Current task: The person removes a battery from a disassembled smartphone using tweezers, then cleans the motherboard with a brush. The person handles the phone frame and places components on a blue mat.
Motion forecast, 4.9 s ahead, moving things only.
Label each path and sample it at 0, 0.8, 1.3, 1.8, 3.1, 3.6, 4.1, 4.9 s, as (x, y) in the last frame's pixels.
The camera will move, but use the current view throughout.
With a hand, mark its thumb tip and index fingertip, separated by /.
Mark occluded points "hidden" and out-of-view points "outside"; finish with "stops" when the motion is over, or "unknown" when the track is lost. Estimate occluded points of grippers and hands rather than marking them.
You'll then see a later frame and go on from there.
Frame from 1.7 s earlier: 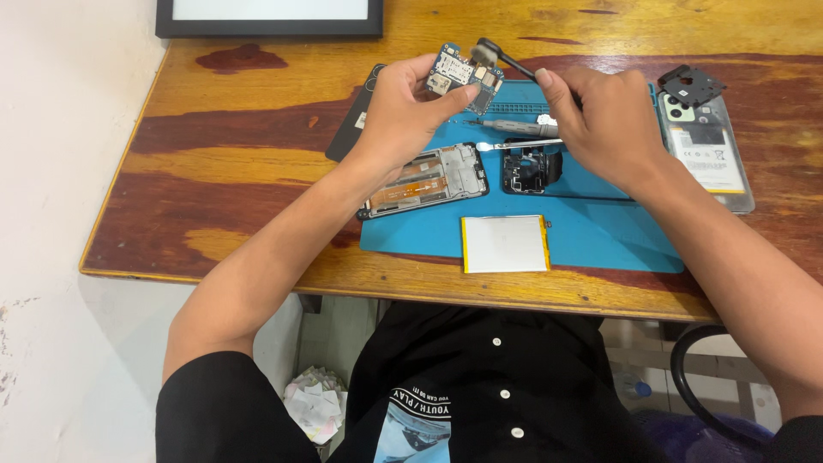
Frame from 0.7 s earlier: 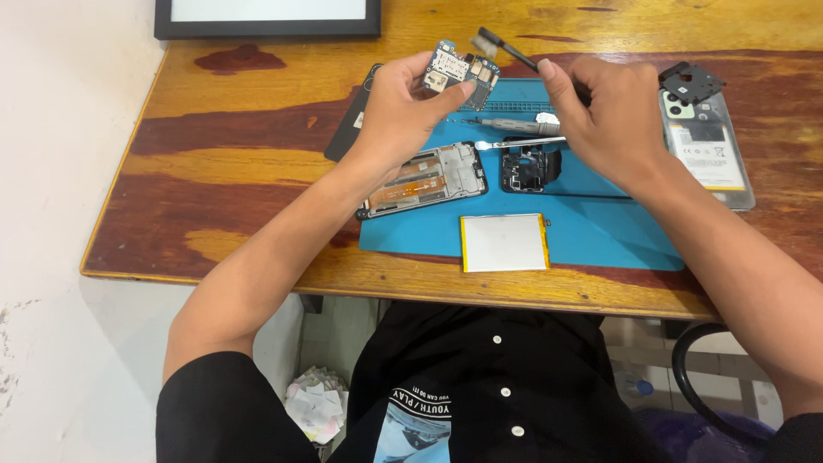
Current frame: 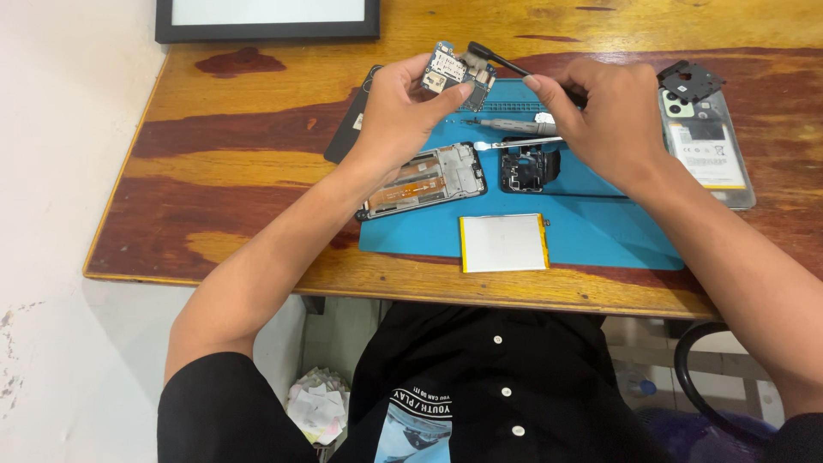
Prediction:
phone motherboard: (458, 76) (459, 75) (458, 75) (448, 68) (454, 73) (459, 76) (488, 115) (469, 94)
black cleaning brush: (529, 76) (530, 73) (533, 69) (549, 51) (533, 67) (551, 56) (564, 61) (529, 75)
left hand: (471, 89)/(473, 78) (469, 91)/(472, 77) (468, 90)/(471, 78) (459, 81)/(462, 63) (435, 77)/(452, 67) (429, 80)/(457, 73) (469, 127)/(491, 90) (475, 87)/(487, 90)
right hand: (534, 83)/(553, 87) (539, 78)/(555, 87) (540, 77)/(562, 88) (553, 60)/(583, 86) (539, 68)/(565, 96) (554, 54)/(558, 110) (515, 120)/(559, 106) (539, 64)/(537, 120)

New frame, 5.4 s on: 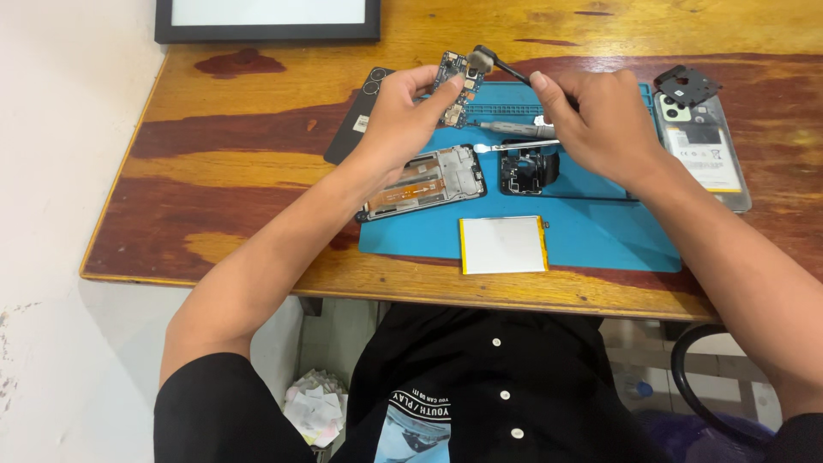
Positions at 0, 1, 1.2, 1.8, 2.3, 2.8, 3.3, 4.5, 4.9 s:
phone motherboard: (457, 90) (454, 88) (451, 87) (451, 87) (452, 86) (468, 98) stops
left hand: (462, 82)/(473, 89) (461, 77)/(471, 85) (458, 78)/(469, 86) (460, 78)/(468, 89) (461, 79)/(470, 88) (472, 96)/(464, 73) (475, 94)/(472, 80) (463, 83)/(469, 81) (465, 84)/(471, 79)
right hand: (533, 79)/(558, 118) (530, 87)/(553, 100) (530, 90)/(554, 105) (529, 89)/(550, 99) (531, 88)/(556, 96) (532, 83)/(550, 100) (530, 86)/(550, 110) (528, 91)/(551, 102) (528, 92)/(550, 103)

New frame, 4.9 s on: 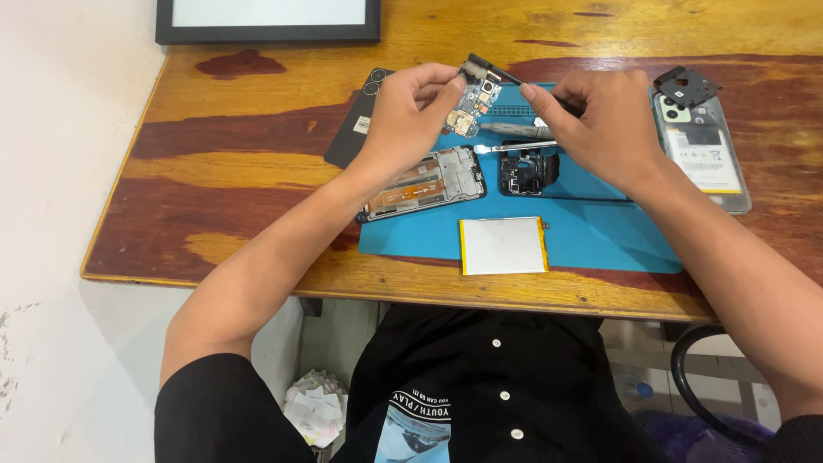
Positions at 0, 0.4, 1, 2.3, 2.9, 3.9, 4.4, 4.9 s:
phone motherboard: (472, 102) (472, 101) (472, 101) (471, 101) (453, 84) (446, 77) stops
left hand: (465, 85)/(471, 80) (465, 85)/(471, 78) (463, 84)/(471, 80) (463, 85)/(471, 80) (439, 67)/(452, 72) (465, 79)/(469, 87) stops
right hand: (527, 93)/(550, 104) (530, 89)/(548, 102) (530, 91)/(553, 97) (528, 91)/(554, 99) (535, 84)/(552, 94) (533, 85)/(552, 96) (535, 87)/(557, 102) (535, 88)/(565, 110)

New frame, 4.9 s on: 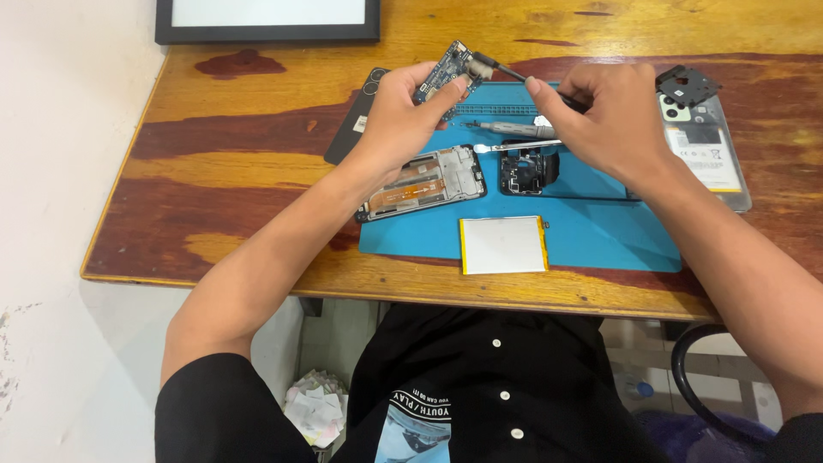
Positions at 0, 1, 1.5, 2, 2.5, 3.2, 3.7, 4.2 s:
phone motherboard: (446, 78) (459, 90) (459, 89) (457, 88) (453, 83) (460, 82) (465, 89) (466, 94)
black cleaning brush: (530, 82) (531, 79) (531, 79) (529, 81) (530, 78) (511, 99) (517, 96) (518, 110)
left hand: (467, 83)/(471, 89) (474, 98)/(475, 90) (475, 97)/(475, 90) (474, 96)/(474, 89) (470, 91)/(468, 92) (442, 58)/(465, 73) (466, 83)/(474, 79) (464, 80)/(473, 95)
right hand: (535, 87)/(565, 109) (537, 84)/(553, 101) (535, 82)/(550, 97) (534, 84)/(550, 103) (536, 84)/(552, 98) (516, 111)/(533, 112) (517, 108)/(537, 103) (517, 123)/(530, 121)

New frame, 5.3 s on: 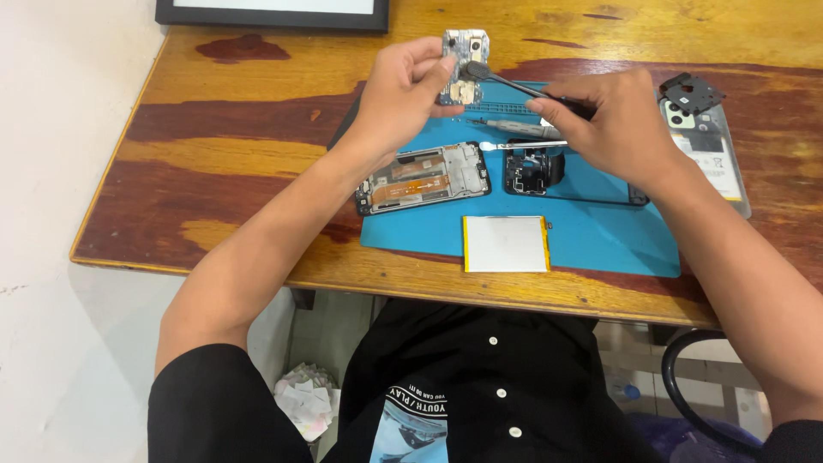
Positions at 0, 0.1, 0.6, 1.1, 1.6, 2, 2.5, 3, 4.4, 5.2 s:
phone motherboard: (463, 67) (453, 53) (434, 30) (454, 52) (467, 80) (475, 87) (446, 54) (454, 70) (460, 82) (454, 80)
black cleaning brush: (530, 91) (526, 100) (525, 91) (525, 90) (521, 91) (515, 100) (529, 78) (533, 75) (527, 81) (520, 93)
left hand: (454, 58)/(470, 59) (441, 47)/(460, 41) (421, 18)/(439, 8) (442, 43)/(461, 33) (457, 54)/(477, 68) (481, 101)/(483, 83) (455, 59)/(458, 43) (462, 74)/(467, 57) (465, 87)/(468, 74) (465, 98)/(464, 75)
right hand: (536, 109)/(547, 99) (532, 113)/(545, 100) (530, 105)/(539, 89) (530, 103)/(548, 86) (525, 106)/(550, 100) (515, 113)/(543, 109) (532, 93)/(559, 94) (533, 88)/(558, 93) (528, 96)/(551, 101) (520, 104)/(539, 111)

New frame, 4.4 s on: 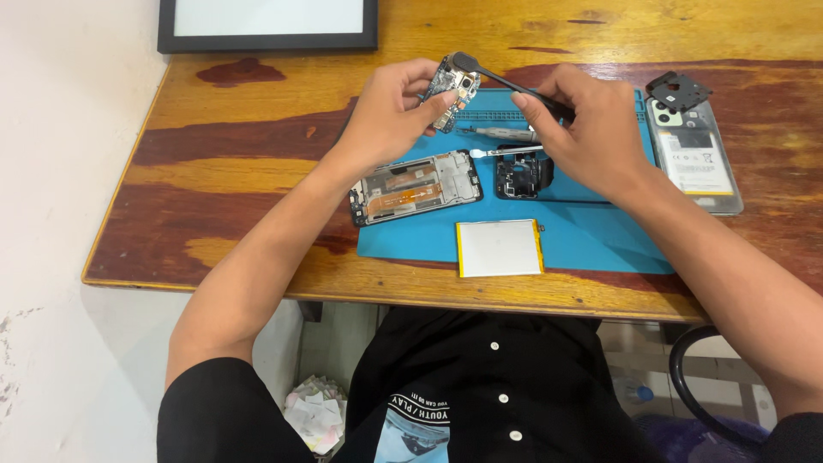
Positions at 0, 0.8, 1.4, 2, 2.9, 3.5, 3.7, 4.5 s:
phone motherboard: (451, 93) (445, 91) (444, 85) (418, 80) (444, 104) (426, 91) (434, 96) (411, 73)
black cleaning brush: (516, 87) (510, 100) (509, 97) (510, 81) (503, 97) (501, 99) (505, 93) (499, 99)
left hand: (455, 96)/(459, 84) (456, 107)/(454, 85) (456, 99)/(453, 73) (405, 27)/(436, 85) (426, 51)/(472, 113) (399, 42)/(445, 88) (411, 47)/(461, 96) (378, 23)/(435, 63)
right hand: (518, 102)/(541, 106) (511, 111)/(530, 116) (513, 108)/(527, 118) (526, 96)/(532, 100) (516, 107)/(524, 115) stops

